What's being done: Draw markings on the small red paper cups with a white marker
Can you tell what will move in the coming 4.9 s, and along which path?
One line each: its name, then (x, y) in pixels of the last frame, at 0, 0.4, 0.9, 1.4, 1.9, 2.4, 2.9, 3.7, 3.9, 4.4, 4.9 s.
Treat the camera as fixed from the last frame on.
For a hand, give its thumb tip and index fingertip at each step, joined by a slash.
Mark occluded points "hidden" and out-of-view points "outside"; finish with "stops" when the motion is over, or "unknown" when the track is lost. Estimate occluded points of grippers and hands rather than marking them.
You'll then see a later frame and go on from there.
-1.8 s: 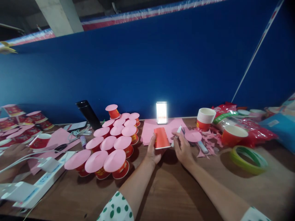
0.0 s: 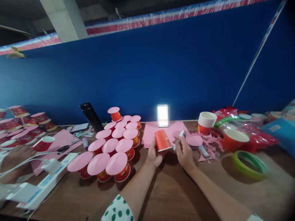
red paper cup with gold print: (163, 141) (163, 142) (166, 140) (164, 139) (163, 138) (173, 136) (171, 137) (164, 137) stops
white marker: (179, 139) (180, 139) (182, 144) (183, 145) (180, 145) (185, 143) (184, 143) (180, 144) (179, 145) (182, 145) (183, 146)
left hand: (156, 137)/(162, 137) (159, 138)/(163, 138) (163, 140)/(166, 137) (158, 137)/(164, 136) (167, 143)/(156, 134) (174, 151)/(163, 136) (173, 150)/(164, 136) (169, 146)/(159, 135) (169, 145)/(160, 135) (160, 141)/(164, 138) (155, 140)/(165, 135)
right hand: (177, 142)/(174, 138) (181, 142)/(177, 136) (179, 143)/(175, 142) (180, 145)/(176, 138) (174, 144)/(174, 138) (181, 140)/(180, 134) (180, 140)/(179, 135) (176, 143)/(174, 137) (175, 144)/(173, 138) (178, 143)/(176, 136) (179, 143)/(177, 137)

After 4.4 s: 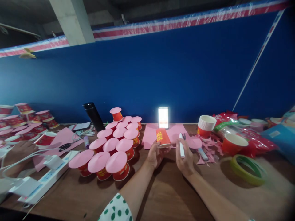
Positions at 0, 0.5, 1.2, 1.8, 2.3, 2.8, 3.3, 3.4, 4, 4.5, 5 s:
right hand: (178, 144)/(176, 138) (178, 145)/(176, 138) (178, 145)/(175, 139) (175, 145)/(171, 142) (175, 146)/(172, 140) (177, 143)/(175, 138) (176, 144)/(174, 138) (176, 144)/(174, 138) (178, 146)/(173, 141) (177, 146)/(173, 143) (177, 146)/(173, 145)

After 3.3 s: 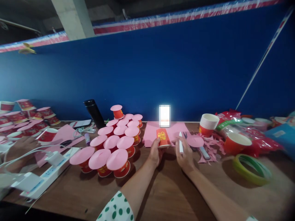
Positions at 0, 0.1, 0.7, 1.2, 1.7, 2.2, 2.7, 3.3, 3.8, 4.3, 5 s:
right hand: (178, 142)/(175, 136) (178, 142)/(175, 137) (180, 144)/(175, 139) (179, 145)/(175, 141) (179, 145)/(174, 143) (178, 145)/(173, 143) (178, 145)/(173, 143) (177, 146)/(174, 142) (177, 145)/(175, 143) (176, 145)/(174, 147) (176, 146)/(173, 148)

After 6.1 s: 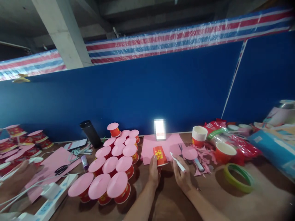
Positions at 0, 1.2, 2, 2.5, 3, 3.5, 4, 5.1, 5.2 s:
white marker: (178, 163) (181, 162) (181, 161) (181, 161) (180, 158) (180, 154) (178, 163) (174, 166) (174, 166)
right hand: (175, 161)/(172, 156) (177, 161)/(175, 158) (177, 161)/(175, 158) (176, 159)/(174, 157) (176, 157)/(173, 158) (175, 153)/(173, 151) (173, 161)/(170, 162) (170, 165)/(167, 163) (170, 165)/(167, 164)

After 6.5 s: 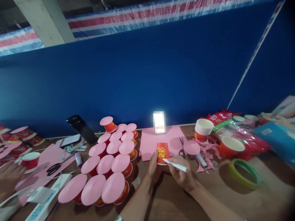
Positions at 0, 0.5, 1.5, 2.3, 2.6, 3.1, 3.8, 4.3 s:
white marker: (175, 165) (177, 163) (181, 158) (183, 156) (185, 156) (183, 157) stops
right hand: (170, 164)/(168, 163) (172, 161)/(170, 161) (177, 156)/(173, 158) (179, 153)/(176, 155) (181, 154)/(177, 153) (178, 156)/(175, 154) stops

